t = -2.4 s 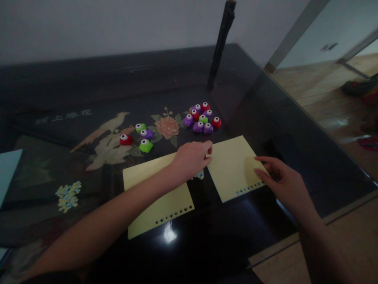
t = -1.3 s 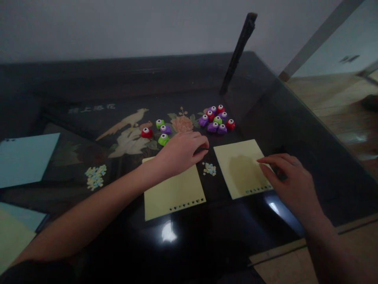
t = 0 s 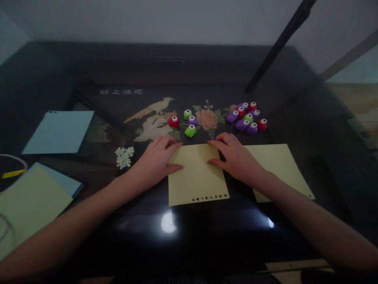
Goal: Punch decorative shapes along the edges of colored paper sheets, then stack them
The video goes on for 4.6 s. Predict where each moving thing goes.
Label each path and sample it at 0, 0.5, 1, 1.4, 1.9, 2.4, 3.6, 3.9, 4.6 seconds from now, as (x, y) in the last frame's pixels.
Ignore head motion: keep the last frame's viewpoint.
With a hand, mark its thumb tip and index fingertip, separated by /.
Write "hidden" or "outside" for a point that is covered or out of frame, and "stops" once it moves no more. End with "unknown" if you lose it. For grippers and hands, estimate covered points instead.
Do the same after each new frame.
yellow paper sheet: (197, 174) (197, 173) (197, 160) (204, 154) (229, 168) (259, 142) (263, 140) (261, 138) (301, 121)
purple craft punch: (193, 121) (193, 121) (193, 121) (193, 121) (193, 121) (193, 121) (193, 121) (193, 121) (199, 102)
left hand: (180, 165)/(183, 145) (179, 159)/(180, 150) (178, 141)/(175, 135) (186, 154)/(186, 162) (199, 157)/(196, 168) (195, 133)/(188, 126) (196, 120)/(192, 118) (193, 123)/(192, 119) (204, 110)/(199, 90)
right hand: (210, 159)/(208, 143) (213, 156)/(212, 149) (216, 158)/(211, 154) (221, 156)/(216, 154) (239, 171)/(233, 172) (261, 154)/(255, 161) (265, 152)/(261, 161) (264, 152)/(260, 158) (289, 146)/(286, 152)

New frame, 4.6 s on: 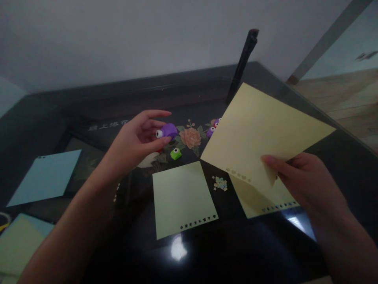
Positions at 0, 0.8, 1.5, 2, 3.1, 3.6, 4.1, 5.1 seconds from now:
yellow paper sheet: (262, 134) (263, 139) (256, 144) (267, 139) (259, 145) (256, 146) (255, 148) (255, 149)
purple craft punch: (167, 132) (214, 168) (210, 171) stops
left hand: (173, 138)/(169, 119) (221, 172)/(219, 164) (217, 172)/(218, 167) (220, 176)/(216, 165) (220, 176)/(211, 174) stops
right hand: (260, 157)/(260, 163) (266, 157)/(261, 159) (252, 166)/(251, 168) (258, 168)/(256, 168) (256, 172)/(253, 171) (254, 172)/(252, 171) (254, 172)/(251, 172) (254, 174)/(252, 176)

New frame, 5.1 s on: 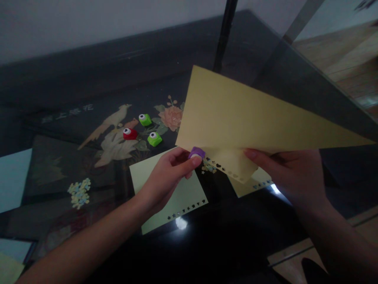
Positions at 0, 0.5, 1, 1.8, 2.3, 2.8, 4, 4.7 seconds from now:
yellow paper sheet: (246, 122) (247, 121) (247, 121) (248, 118) (247, 120) (249, 119) (265, 131) (269, 137)
purple craft punch: (197, 155) (197, 156) (197, 155) (197, 155) (197, 155) (197, 155) (202, 162) (208, 166)
left hand: (205, 157)/(198, 160) (204, 158)/(199, 158) (204, 158)/(199, 157) (205, 157)/(199, 157) (204, 157)/(198, 158) (204, 157)/(198, 158) (210, 167)/(205, 164) (217, 175)/(209, 168)
right hand: (244, 152)/(243, 155) (246, 151)/(243, 152) (245, 150)/(243, 152) (246, 152)/(243, 153) (246, 152)/(243, 154) (247, 152)/(243, 154) (259, 163)/(257, 165) (254, 165)/(252, 160)

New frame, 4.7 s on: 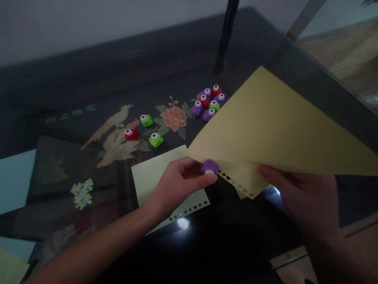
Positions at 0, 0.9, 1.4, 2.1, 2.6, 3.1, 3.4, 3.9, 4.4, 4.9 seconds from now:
yellow paper sheet: (272, 138) (297, 118) (300, 118) (295, 132) (307, 136) (301, 140) (282, 142) (258, 142) (269, 137) (267, 156)
purple craft punch: (209, 168) (204, 173) (202, 171) (192, 133) (194, 121) (194, 111) (195, 112) stops
left hand: (219, 177)/(211, 170) (208, 183)/(212, 158) (205, 178)/(211, 158) (195, 136)/(197, 127) (200, 120)/(199, 118) (199, 110)/(197, 110) (203, 108)/(207, 112) (214, 130)/(215, 130) (209, 127)/(209, 111) (226, 135)/(230, 123)
right hand: (257, 167)/(254, 162) (265, 162)/(268, 159) (267, 162)/(269, 159) (276, 160)/(273, 159) (282, 161)/(278, 158) (283, 162)/(279, 159) (275, 163)/(269, 161) (260, 163)/(256, 158) (286, 143)/(282, 124) (284, 151)/(279, 126)

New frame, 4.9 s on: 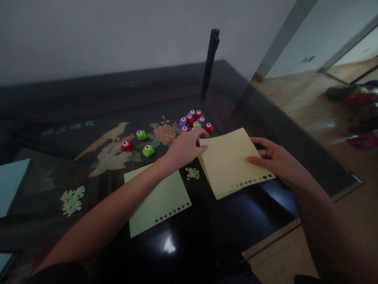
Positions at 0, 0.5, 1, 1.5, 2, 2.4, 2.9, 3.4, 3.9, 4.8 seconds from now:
pale green paper sheet: (158, 197) (158, 197) (158, 197) (158, 197) (158, 197) (158, 197) (158, 197) (158, 197) (157, 193) (139, 169)
left hand: (205, 147)/(208, 138) (203, 155)/(207, 146) (202, 156)/(205, 147) (202, 155)/(203, 148) (204, 155)/(205, 154) (151, 162)/(159, 160) (138, 178)/(135, 168) (144, 183)/(141, 167) (141, 185)/(140, 172) (131, 177)/(135, 180)
right hand: (245, 158)/(244, 141) (241, 162)/(238, 145) (239, 163)/(237, 146) (239, 163)/(237, 146) (239, 161)/(235, 146) (239, 157)/(234, 148) (176, 168)/(169, 157) (173, 169)/(165, 156) (176, 170)/(168, 161) (164, 160)/(163, 157)

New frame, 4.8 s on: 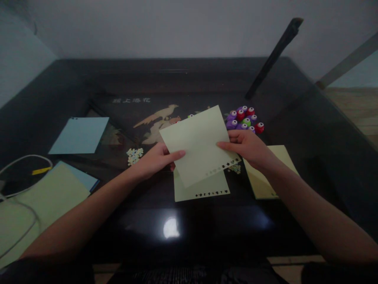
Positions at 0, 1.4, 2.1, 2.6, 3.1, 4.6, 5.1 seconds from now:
pale green paper sheet: (200, 146) (212, 179) (216, 182) (216, 181) (208, 163) (214, 129) (212, 126)
green craft punch: (196, 134) (196, 134) (196, 134) (195, 134) hidden (244, 163) (243, 164)
left hand: (186, 152)/(185, 155) (201, 189)/(200, 192) (201, 192)/(205, 188) (200, 191)/(202, 192) (199, 179)/(196, 186) (220, 162)/(217, 173) (220, 163)/(218, 173)
right hand: (217, 146)/(214, 143) (201, 130)/(203, 128) (190, 141)/(198, 132) (187, 138)/(194, 129) unknown

